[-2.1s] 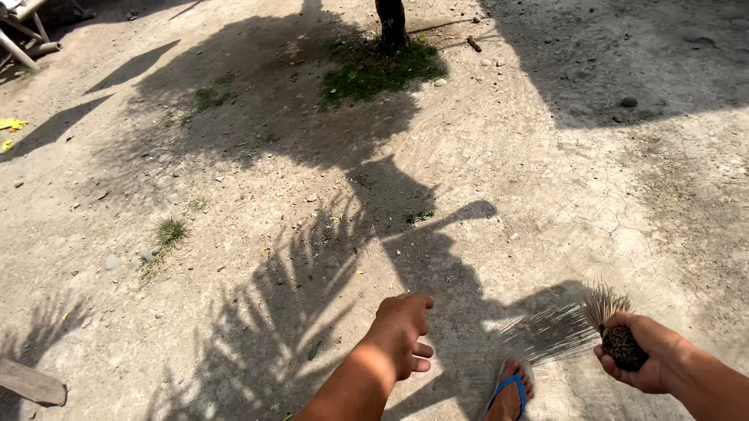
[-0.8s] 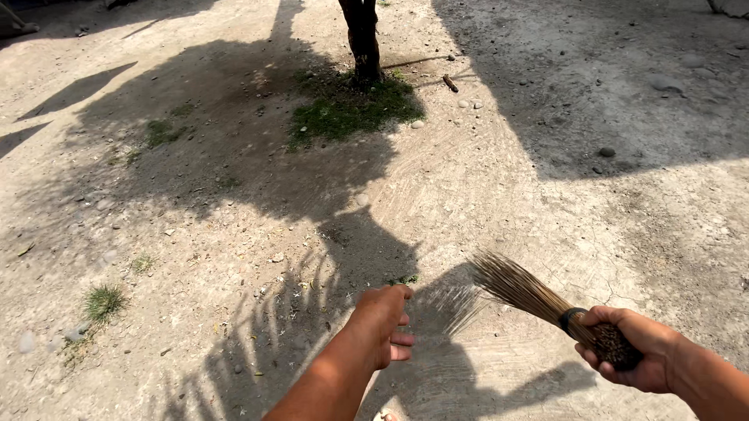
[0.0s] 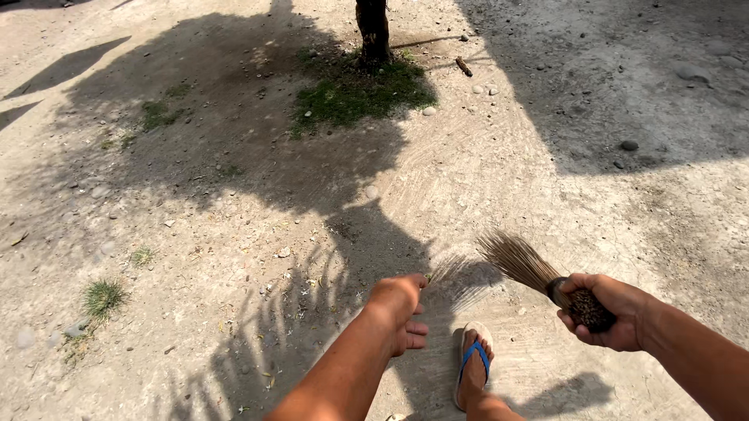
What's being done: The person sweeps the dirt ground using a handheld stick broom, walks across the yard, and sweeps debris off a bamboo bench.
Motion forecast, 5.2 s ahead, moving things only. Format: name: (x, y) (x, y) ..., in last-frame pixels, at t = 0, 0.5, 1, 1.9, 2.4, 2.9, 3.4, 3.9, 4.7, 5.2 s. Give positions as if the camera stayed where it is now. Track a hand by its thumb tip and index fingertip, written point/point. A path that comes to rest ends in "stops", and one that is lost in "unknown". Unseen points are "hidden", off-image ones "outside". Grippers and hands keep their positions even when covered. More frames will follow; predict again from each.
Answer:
brown stick broom: (545, 281) (483, 277) (494, 248) (382, 241) (405, 177) (342, 175) (312, 187) (360, 116) (303, 124) (223, 131)
left hand: (424, 278)/(417, 285) (432, 225)/(420, 234) (420, 209)/(400, 224) (326, 169)/(324, 183) (271, 182)/(277, 194) (264, 180)/(267, 195) (256, 156)/(263, 170) (256, 126)/(261, 142) (186, 128)/(196, 143) (144, 130)/(155, 149)
right hand: (564, 288)/(563, 302) (516, 266)/(517, 284) (492, 251)/(497, 257) (394, 236)/(396, 250) (404, 179)/(410, 185) (370, 163)/(376, 176) (320, 182)/(329, 193) (355, 121)/(362, 128) (297, 129)/(303, 133) (245, 116)/(251, 125)

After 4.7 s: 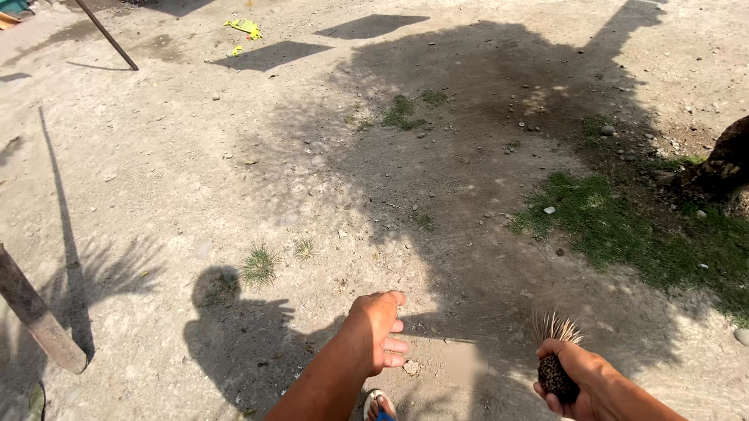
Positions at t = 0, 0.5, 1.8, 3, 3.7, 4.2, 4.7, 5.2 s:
brown stick broom: (556, 354) (441, 288) (426, 233) (445, 163) (463, 135) (463, 109) (418, 123) (465, 98)
left hand: (401, 296)/(400, 300) (357, 254)/(356, 264) (390, 179)/(383, 196) (344, 117)/(343, 132) (354, 99)/(352, 114) (392, 66)/(388, 83) (396, 52)/(389, 70) (377, 32)/(371, 49)
right hand: (542, 354)/(546, 367) (484, 300)/(481, 312) (445, 225)/(446, 239) (440, 164)/(442, 173) (463, 136)/(464, 144) (488, 103)/(488, 118) (427, 117)/(428, 127) (468, 98)/(469, 108)

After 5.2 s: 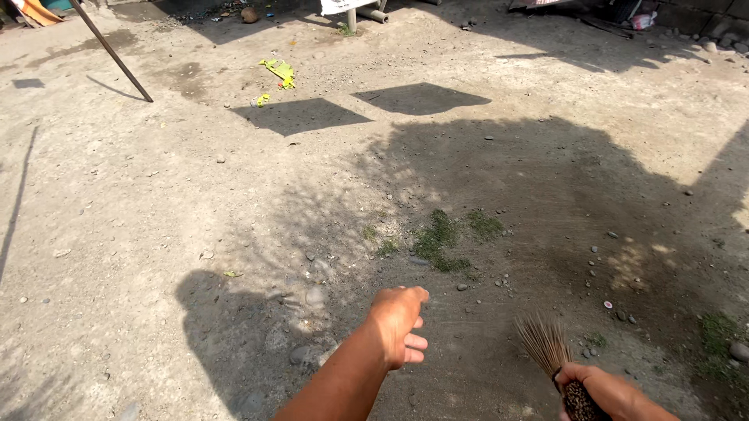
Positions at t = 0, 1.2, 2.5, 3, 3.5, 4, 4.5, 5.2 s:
brown stick broom: (556, 365) hidden (492, 240) (406, 227) (389, 234) (439, 168) (394, 180) (358, 155)
left hand: (424, 294)/(406, 293) (314, 230)/(312, 239) (372, 197)/(368, 211) (370, 174)/(365, 189) (356, 151)/(354, 165) (356, 141)/(355, 155) (360, 128)/(355, 147) (334, 104)/(332, 120)

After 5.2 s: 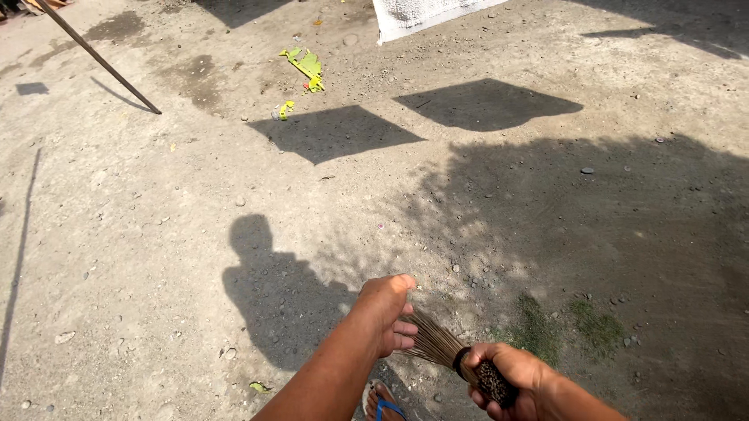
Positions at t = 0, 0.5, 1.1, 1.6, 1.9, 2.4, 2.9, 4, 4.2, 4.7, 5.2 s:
brown stick broom: (451, 352) (504, 282) (467, 254) (426, 232) (461, 170) (379, 188) (424, 138) (320, 114) (330, 90) (286, 91) (367, 63)
left hand: (413, 281)/(404, 285) (359, 263)/(355, 270) (370, 232)/(373, 240) (372, 168)/(366, 183) (381, 142)/(376, 162) (321, 114)/(322, 131) (287, 110)/(292, 127) (280, 63)/(283, 82) (274, 48)/(279, 66) (243, 37)/(247, 56) (260, 23)/(265, 39)
right hand: (477, 362)/(477, 366) (495, 296)/(498, 304) (502, 264)/(500, 274) (447, 234)/(450, 241) (494, 168)/(493, 180) (400, 186)/(400, 195) (429, 136)/(427, 145) (332, 112)/(334, 119) (350, 82)/(352, 92) (295, 88)/(296, 93) (376, 59)/(376, 69)

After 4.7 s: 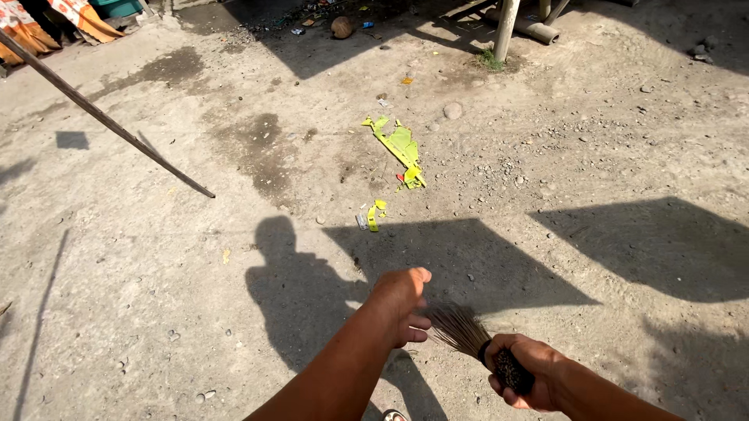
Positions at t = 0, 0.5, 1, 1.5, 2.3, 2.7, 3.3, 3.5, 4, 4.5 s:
brown stick broom: (477, 345) (619, 279) (529, 244) (600, 221) (547, 188) (465, 178) (430, 194) (476, 179) (565, 213) (687, 187)
left hand: (428, 275)/(416, 285) (453, 231)/(444, 241) (484, 165)/(476, 180) (492, 150)/(478, 168) (450, 108)/(446, 122) (414, 111)/(414, 126) (410, 112)/(410, 126) (446, 110)/(446, 125) (522, 114)/(514, 130) (640, 119)/(623, 136)
right hand: (500, 348)/(502, 359) (652, 287)/(647, 302) (577, 238)/(571, 252) (605, 222)/(606, 233) (544, 191)/(544, 203) (502, 171)/(497, 184) (456, 187)/(455, 200) (518, 173)/(512, 187) (575, 218)/(574, 229) (718, 197)/(708, 210)

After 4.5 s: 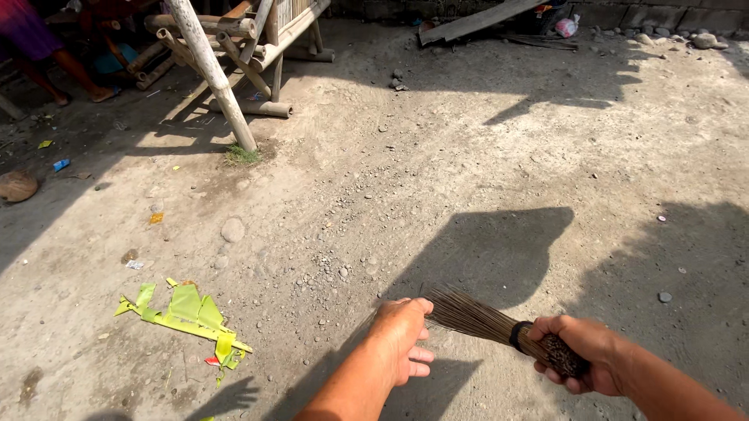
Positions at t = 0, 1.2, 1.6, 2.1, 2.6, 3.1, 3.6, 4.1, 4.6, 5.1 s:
brown stick broom: (503, 329) (461, 221) (510, 224) (548, 207) (450, 192) (324, 217) (318, 237) (343, 243) (270, 298) (264, 294)
left hand: (428, 304)/(420, 307) (454, 195)/(464, 214) (524, 242)/(536, 250) (548, 191)/(542, 199) (435, 172)/(430, 186) (288, 214)/(286, 227) (296, 201)/(318, 208) (327, 215)/(340, 218) (256, 280)/(268, 278) (266, 271)/(267, 280)
right hand: (534, 335)/(536, 351) (510, 235)/(497, 245) (536, 216)/(531, 255) (548, 189)/(543, 211) (464, 174)/(461, 200) (351, 202)/(352, 220) (314, 223)/(319, 242) (332, 236)/(336, 257) (278, 280)/(286, 296) (271, 246)/(279, 262)

